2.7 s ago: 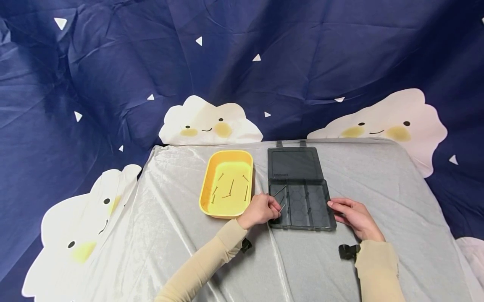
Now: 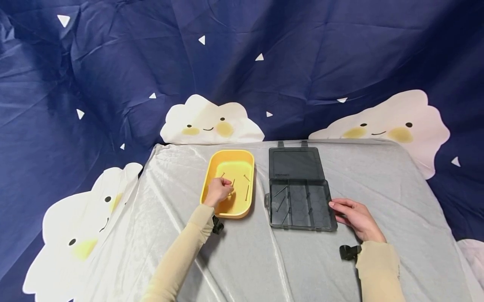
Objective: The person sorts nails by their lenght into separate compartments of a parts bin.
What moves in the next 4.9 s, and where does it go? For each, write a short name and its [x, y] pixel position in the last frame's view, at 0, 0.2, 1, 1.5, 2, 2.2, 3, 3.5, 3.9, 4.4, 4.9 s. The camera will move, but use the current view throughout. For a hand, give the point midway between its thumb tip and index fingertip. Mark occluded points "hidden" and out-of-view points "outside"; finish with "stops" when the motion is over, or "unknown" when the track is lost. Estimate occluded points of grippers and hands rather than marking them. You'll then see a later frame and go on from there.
long metal nail: [233, 185] [233, 185] [234, 185] [235, 186] [235, 187] [235, 187] [235, 184] [238, 181] [244, 180] [260, 182] [272, 186]
left hand: [237, 187] [236, 188] [236, 188] [239, 191] [241, 192] [241, 193] [241, 191] [244, 186] [250, 185] [265, 190] [276, 193]

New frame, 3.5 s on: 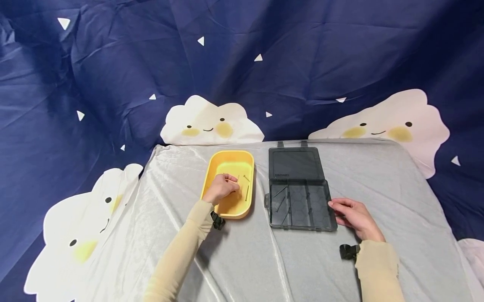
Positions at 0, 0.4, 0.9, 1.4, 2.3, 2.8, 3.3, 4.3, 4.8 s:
long metal nail: [237, 181] [243, 180] [259, 182] [271, 186] [279, 196] [281, 201] [282, 203] [282, 209] [282, 209]
left hand: [243, 186] [249, 185] [265, 190] [276, 193] [282, 202] [283, 206] [285, 209] [283, 207] [269, 194]

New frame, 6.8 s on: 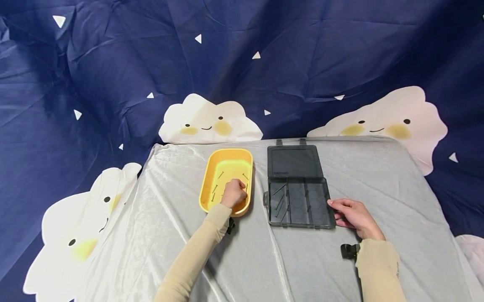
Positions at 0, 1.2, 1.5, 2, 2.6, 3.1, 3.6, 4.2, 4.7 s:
long metal nail: [247, 190] [247, 191] [246, 191] [243, 190] [240, 184] [243, 181] [248, 179] [257, 179] [267, 182]
left hand: [250, 192] [251, 196] [252, 196] [250, 195] [247, 190] [249, 186] [255, 183] [264, 183] [274, 185]

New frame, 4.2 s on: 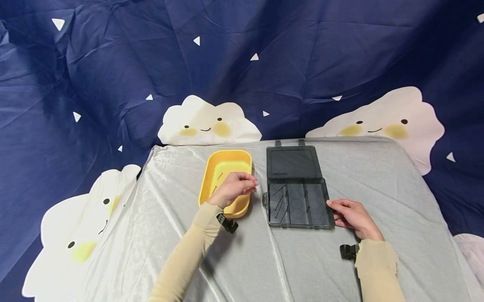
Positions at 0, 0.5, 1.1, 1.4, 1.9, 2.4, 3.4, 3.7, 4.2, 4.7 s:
long metal nail: [256, 180] [266, 182] [273, 187] [276, 192] stops
left hand: [263, 184] [273, 186] [279, 192] [282, 194] [282, 195] [281, 195] [253, 187] [234, 186] [232, 193] [232, 196]

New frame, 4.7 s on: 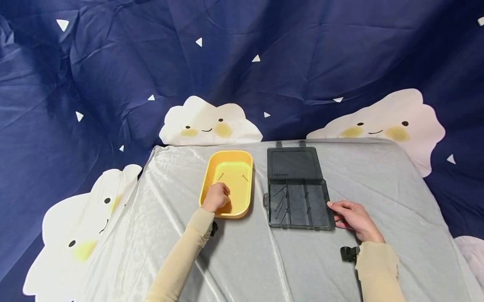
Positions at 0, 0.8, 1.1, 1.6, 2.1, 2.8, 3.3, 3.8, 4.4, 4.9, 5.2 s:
short metal nail: hidden hidden hidden [229, 198] [232, 195] [235, 188] [238, 185] [243, 181] [251, 177] [263, 176] [273, 177]
left hand: [233, 196] [233, 201] [235, 202] [234, 200] [236, 198] [242, 188] [244, 182] [249, 178] [257, 174] [270, 174] [279, 175]

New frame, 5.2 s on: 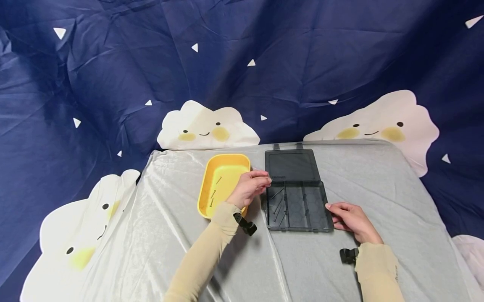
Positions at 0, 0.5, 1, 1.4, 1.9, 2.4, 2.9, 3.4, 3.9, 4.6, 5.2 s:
short metal nail: [270, 180] [281, 184] [286, 189] [289, 194] [300, 198] stops
left hand: [276, 178] [287, 182] [291, 186] [292, 186] [290, 186] [288, 186] [258, 189] [224, 196] [220, 203] [223, 200] [223, 201]

